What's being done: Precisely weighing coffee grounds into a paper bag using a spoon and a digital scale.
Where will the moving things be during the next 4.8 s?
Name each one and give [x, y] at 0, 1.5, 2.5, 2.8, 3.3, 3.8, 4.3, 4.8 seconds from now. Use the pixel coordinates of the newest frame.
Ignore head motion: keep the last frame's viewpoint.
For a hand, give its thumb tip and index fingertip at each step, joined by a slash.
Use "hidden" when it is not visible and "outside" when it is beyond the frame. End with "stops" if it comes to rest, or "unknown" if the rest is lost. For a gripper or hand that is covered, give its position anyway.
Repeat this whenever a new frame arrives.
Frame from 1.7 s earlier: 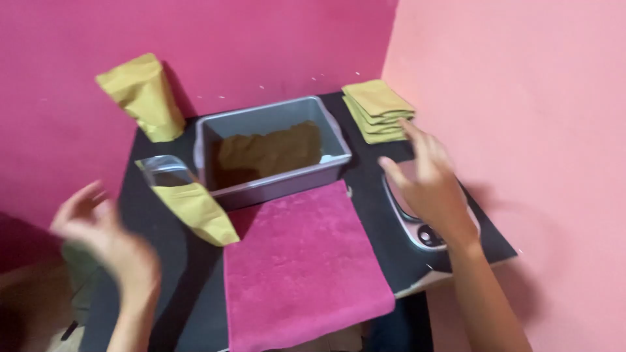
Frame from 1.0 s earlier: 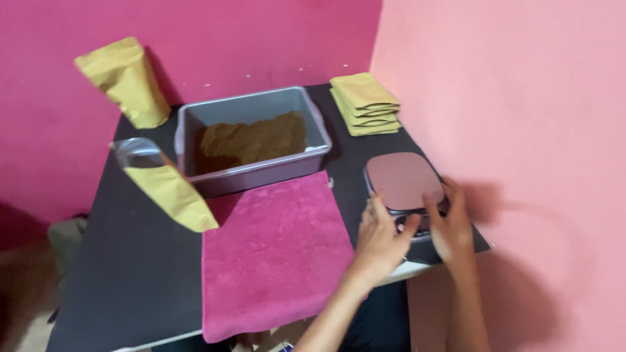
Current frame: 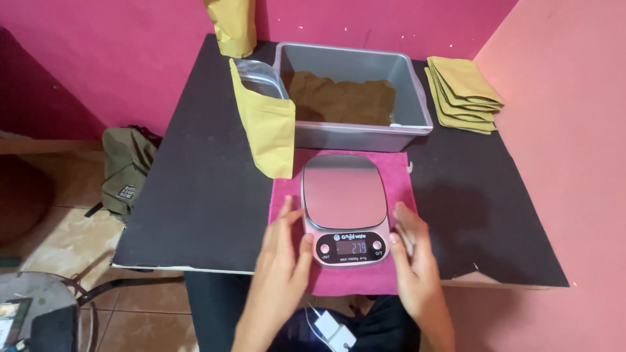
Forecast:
open yellow paper pouch: [266, 121] [266, 121] [266, 121] [265, 118] [241, 129] [350, 147] [357, 152] [357, 152]
left hand: [309, 235]/[304, 214] [267, 218]/[265, 208] [296, 193]/[228, 141] [297, 162]/[237, 116] [229, 163]/[223, 169] [316, 173]/[311, 176] [308, 198]/[299, 165] [264, 201]/[255, 190]
right hand: [394, 239]/[399, 208] [402, 220]/[401, 205] [401, 223]/[398, 208] stops

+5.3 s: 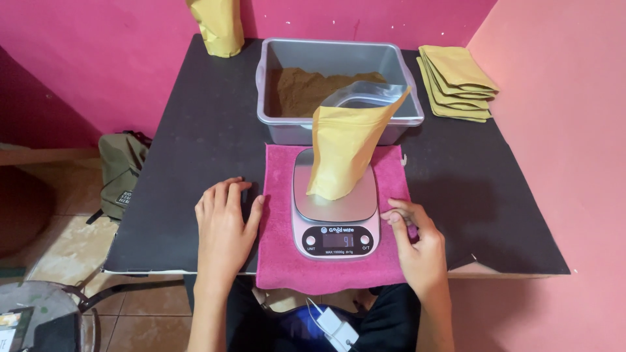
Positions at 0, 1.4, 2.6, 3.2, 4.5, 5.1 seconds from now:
open yellow paper pouch: [348, 143] [348, 143] [354, 142] [305, 137] [254, 129] [257, 131]
white plastic spoon: hidden hidden hidden hidden [394, 72] [380, 71]
left hand: [261, 200]/[250, 189] [259, 200]/[249, 188] [341, 181]/[351, 133] [287, 209]/[299, 111] [272, 151]/[245, 106] [269, 150]/[242, 104]
right hand: [395, 215]/[391, 204] [396, 216]/[393, 202] [388, 133]/[394, 110] [338, 100]/[327, 82] [426, 88]/[415, 78] [406, 85]/[397, 80]

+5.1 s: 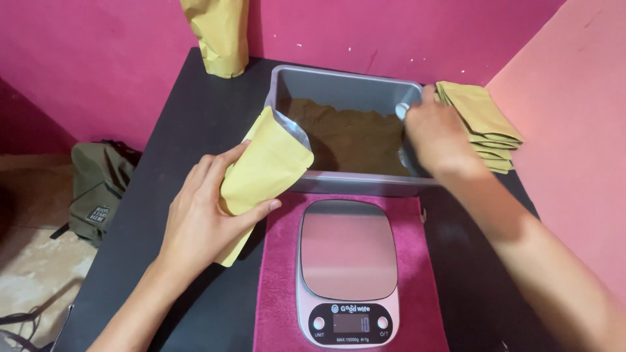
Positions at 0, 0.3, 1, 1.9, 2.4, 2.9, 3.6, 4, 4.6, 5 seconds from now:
white plastic spoon: [404, 110] [404, 121] [391, 121] [347, 166] [340, 119] [315, 111] [335, 135] [339, 137] [355, 104] [389, 119]
left hand: [278, 207]/[248, 147] [276, 206]/[243, 150] [277, 202]/[239, 154] stops
right hand: [431, 128]/[421, 121] [433, 137]/[422, 139] [418, 130]/[410, 125] [352, 156]/[341, 171] [375, 116]/[360, 127] [350, 116]/[317, 110] [377, 129]/[346, 125] [370, 126]/[343, 131] [391, 110]/[366, 102] [420, 107]/[408, 114]

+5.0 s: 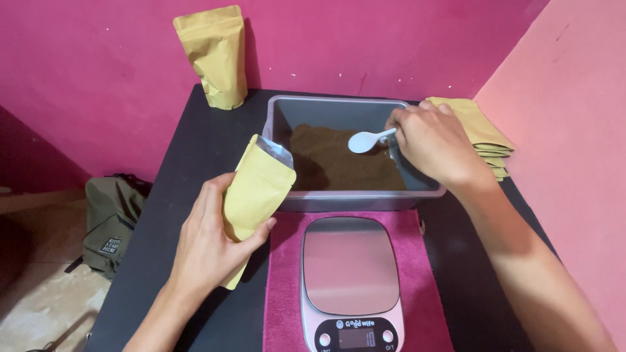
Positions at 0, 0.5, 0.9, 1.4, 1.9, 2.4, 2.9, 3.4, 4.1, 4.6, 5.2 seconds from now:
open yellow paper pouch: [256, 198] [261, 194] [268, 193] [277, 195] [260, 194] [247, 181] [250, 183] [251, 182] [251, 182] [247, 181] [252, 183]
white plastic spoon: [376, 138] [343, 161] [341, 161] [342, 160] [342, 160] [343, 158] [338, 157] [335, 140] [349, 159] [357, 147] [357, 146]
left hand: [271, 225]/[237, 182] [274, 226]/[240, 166] [280, 230]/[242, 168] [289, 239]/[255, 173] [271, 223]/[245, 175] [262, 215]/[232, 163] [261, 215]/[233, 164] [264, 214]/[234, 167] [265, 215]/[233, 165] [260, 213]/[226, 165] [273, 229]/[226, 152]
right hand: [403, 125]/[393, 132] [355, 155]/[347, 159] [359, 160]/[344, 159] [359, 158]/[351, 158] [357, 155]/[349, 162] [357, 154]/[350, 160] [354, 152]/[348, 155] [358, 138]/[350, 139] [361, 152]/[357, 158] [381, 138]/[370, 146] [377, 138]/[369, 144]

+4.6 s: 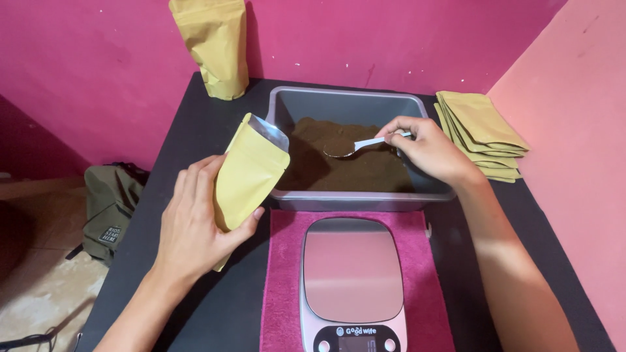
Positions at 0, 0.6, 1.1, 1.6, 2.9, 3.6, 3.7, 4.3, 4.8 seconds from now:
open yellow paper pouch: [247, 179] [252, 182] [245, 210] [260, 200] [262, 195] [253, 191] [254, 192] [254, 193] [268, 203]
white plastic spoon: [365, 144] [364, 143] [363, 144] [364, 141] [312, 150] [367, 141] [353, 148] [361, 134] [356, 143]
left hand: [260, 213]/[225, 162] [274, 231]/[225, 149] [264, 247]/[208, 204] [271, 236]/[244, 168] [277, 228]/[247, 165] [269, 223]/[234, 161] [269, 222]/[234, 161] [269, 222]/[235, 162] [281, 235]/[256, 175]
right hand: [390, 135]/[378, 144] [386, 135]/[377, 141] [385, 137]/[376, 143] [388, 134]/[376, 139] [339, 146]/[330, 147] [392, 140]/[382, 139] [371, 145]/[365, 147] [387, 126]/[381, 133] [388, 133]/[378, 140]

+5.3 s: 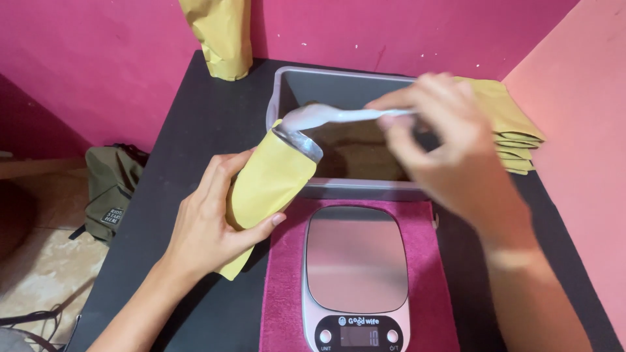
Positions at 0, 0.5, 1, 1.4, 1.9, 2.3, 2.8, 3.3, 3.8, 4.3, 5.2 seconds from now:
white plastic spoon: [342, 115] [393, 119] [400, 125] [357, 146] [374, 125] [379, 114] [373, 123] [329, 145] [408, 121] [361, 143] [370, 123]
left hand: [281, 220]/[256, 155] [276, 214]/[247, 149] [276, 214]/[247, 149] [277, 213]/[248, 150] [276, 213]/[245, 149] [278, 215]/[248, 150] [283, 226]/[249, 153] [281, 222]/[241, 151] stops
right hand: [387, 112]/[375, 115] [418, 115]/[414, 118] [430, 116]/[421, 126] [375, 137]/[367, 144] [396, 116]/[388, 125] [407, 107]/[396, 114] [407, 112]/[396, 118] [351, 149]/[340, 147] [437, 115]/[428, 121] [376, 133]/[373, 143] [405, 108]/[396, 116]

